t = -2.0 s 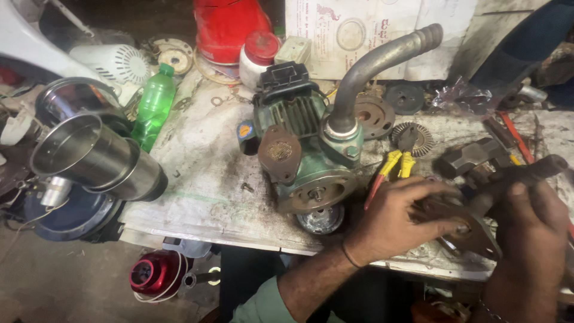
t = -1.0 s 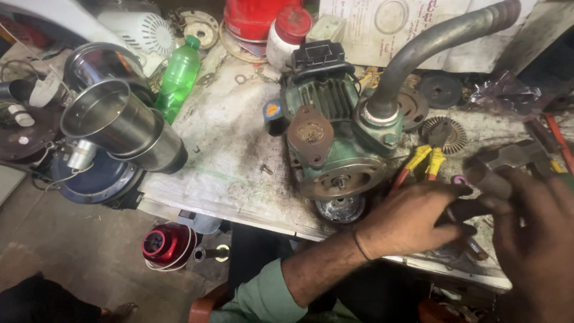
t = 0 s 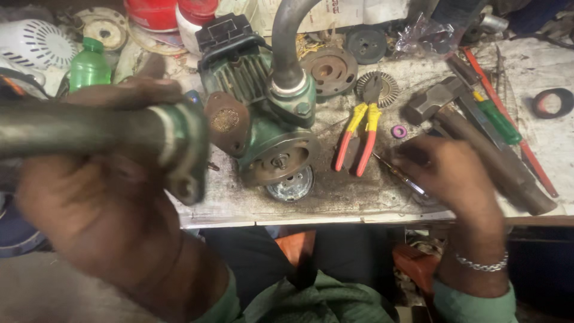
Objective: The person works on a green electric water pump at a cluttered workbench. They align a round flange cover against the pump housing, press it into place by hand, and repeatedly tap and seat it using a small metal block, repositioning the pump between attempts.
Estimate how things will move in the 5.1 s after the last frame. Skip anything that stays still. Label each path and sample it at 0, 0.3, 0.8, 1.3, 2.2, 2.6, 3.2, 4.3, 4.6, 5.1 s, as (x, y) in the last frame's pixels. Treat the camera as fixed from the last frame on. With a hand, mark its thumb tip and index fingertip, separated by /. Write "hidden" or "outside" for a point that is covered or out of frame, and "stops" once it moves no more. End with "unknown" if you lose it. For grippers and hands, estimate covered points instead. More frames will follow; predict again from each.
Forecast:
rusty bent pipe with green oval flange: (76, 130) (89, 127) (84, 126) (28, 132) (185, 67) (205, 67) (212, 63) (221, 63) stops
pliers with yellow and red handles: (366, 112) (366, 112) (382, 96) (385, 101) (387, 98) (367, 108) stops
left hand: (147, 172)/(152, 123) (135, 141)/(140, 114) (127, 147)/(134, 121) (99, 145)/(108, 123) (239, 101)/(237, 90) (257, 105)/(252, 83) (249, 98)/(256, 81) (281, 150)/(241, 82) (282, 148)/(236, 78) (277, 155)/(238, 82)
right hand: (394, 164)/(398, 150) (337, 176)/(353, 140) (421, 129)/(414, 109) (419, 136)/(416, 123) (393, 131)/(383, 110) (393, 128)/(392, 106) (281, 143)/(271, 120) (264, 149)/(267, 125) (260, 141)/(272, 124) (250, 147)/(264, 117)

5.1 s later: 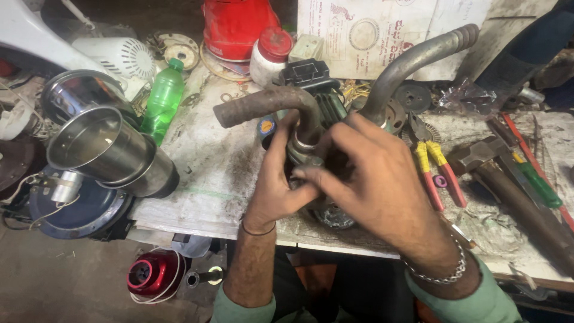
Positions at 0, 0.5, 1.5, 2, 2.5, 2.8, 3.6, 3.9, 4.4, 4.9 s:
rusty bent pipe with green oval flange: (287, 98) (288, 97) (292, 96) (293, 95) (301, 89) (303, 87) (300, 88) (296, 90) stops
hex bolt: hidden hidden hidden hidden (266, 182) (264, 181) (306, 107) (303, 110) (299, 116) hidden
left hand: (323, 183)/(296, 113) (279, 129)/(296, 114) (285, 122)/(303, 110) (289, 117)/(309, 108) (260, 184)/(259, 174) (263, 187)/(262, 177) (305, 105)/(306, 86) (306, 110)/(308, 89) (297, 116)/(301, 90) (300, 116)/(303, 91)
right hand: (308, 171)/(324, 147) (315, 165)/(326, 144) (313, 164)/(327, 146) (310, 165)/(327, 142) (318, 162)/(333, 144) (317, 159)/(336, 139) (311, 166)/(336, 143) (310, 169)/(333, 143) (311, 172)/(333, 147) (313, 173)/(333, 149)

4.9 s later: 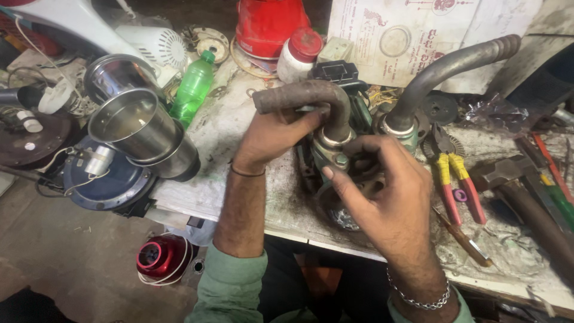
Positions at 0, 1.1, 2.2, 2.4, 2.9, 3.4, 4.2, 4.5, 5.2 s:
left hand: (323, 116)/(328, 91) (332, 112)/(341, 80) (332, 107)/(346, 81) (330, 112)/(343, 90) (331, 111)/(345, 75) (329, 110)/(339, 90) (315, 125)/(332, 95) (315, 126)/(327, 91) (310, 126)/(323, 95)
right hand: (330, 173)/(353, 151) (331, 175)/(355, 148) (332, 176)/(359, 145) (334, 177)/(359, 147) (332, 178)/(358, 146) (333, 179)/(358, 150) (376, 91)/(353, 88) (331, 104)/(326, 98) (322, 119)/(317, 108)

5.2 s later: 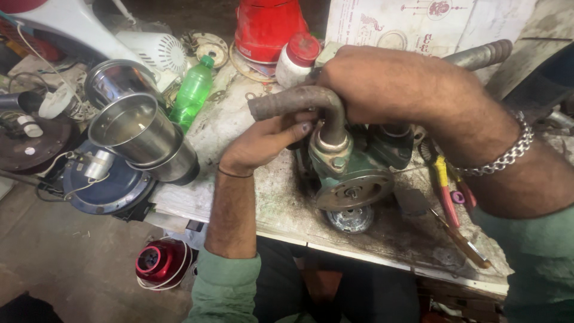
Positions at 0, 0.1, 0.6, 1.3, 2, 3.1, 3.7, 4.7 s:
left hand: (308, 129)/(321, 99) (313, 124)/(325, 96) (312, 122)/(315, 76) (311, 159)/(320, 85) (313, 160)/(311, 81) (327, 118)/(334, 80) (324, 119)/(329, 69) (324, 114)/(328, 69)
right hand: (320, 122)/(316, 111) (320, 123)/(314, 110) (331, 118)/(345, 111) (338, 116)/(338, 108) (330, 120)/(340, 114) (346, 189)/(357, 162) (335, 165)/(353, 165) (330, 163)/(354, 168)

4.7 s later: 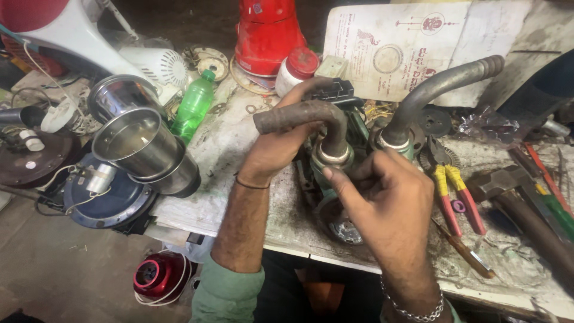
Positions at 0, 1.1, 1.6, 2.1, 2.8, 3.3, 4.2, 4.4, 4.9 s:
rusty bent pipe with green oval flange: (317, 111) (316, 112) (314, 112) (313, 111) (313, 112) (312, 111) (311, 112) (305, 112) (299, 113)
left hand: (324, 126)/(327, 82) (321, 129)/(319, 69) (319, 131)/(319, 68) (317, 131)/(333, 77) (315, 132)/(326, 105) (318, 132)/(326, 105) (318, 131)/(326, 89) (314, 131)/(328, 89) (309, 133)/(316, 77)
right hand: (330, 174)/(355, 178) (333, 175)/(343, 178) (334, 181)/(341, 173) (330, 177)/(345, 174) (328, 175)/(351, 184) (331, 179)/(345, 178) (328, 175)/(346, 176) (324, 175)/(344, 177) (320, 180)/(338, 178)

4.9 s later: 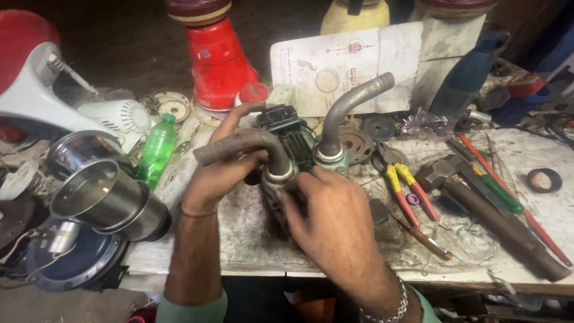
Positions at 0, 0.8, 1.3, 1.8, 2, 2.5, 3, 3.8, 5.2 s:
rusty bent pipe with green oval flange: (256, 139) (261, 136) (262, 137) (265, 134) (265, 136) (267, 135) (267, 133) (266, 133) (252, 135)
left hand: (268, 156)/(265, 105) (272, 154)/(265, 102) (276, 153)/(271, 96) (277, 153)/(275, 104) (277, 154)/(274, 100) (277, 157)/(272, 103) (281, 151)/(271, 97) (278, 157)/(277, 103) (267, 188)/(241, 179)
right hand: (283, 197)/(299, 193) (291, 196)/(306, 190) (289, 193)/(305, 195) (293, 195)/(302, 188) (292, 192)/(306, 190) (295, 196)/(306, 185) (293, 191)/(312, 192) (294, 193)/(308, 185) (403, 210)/(419, 198)

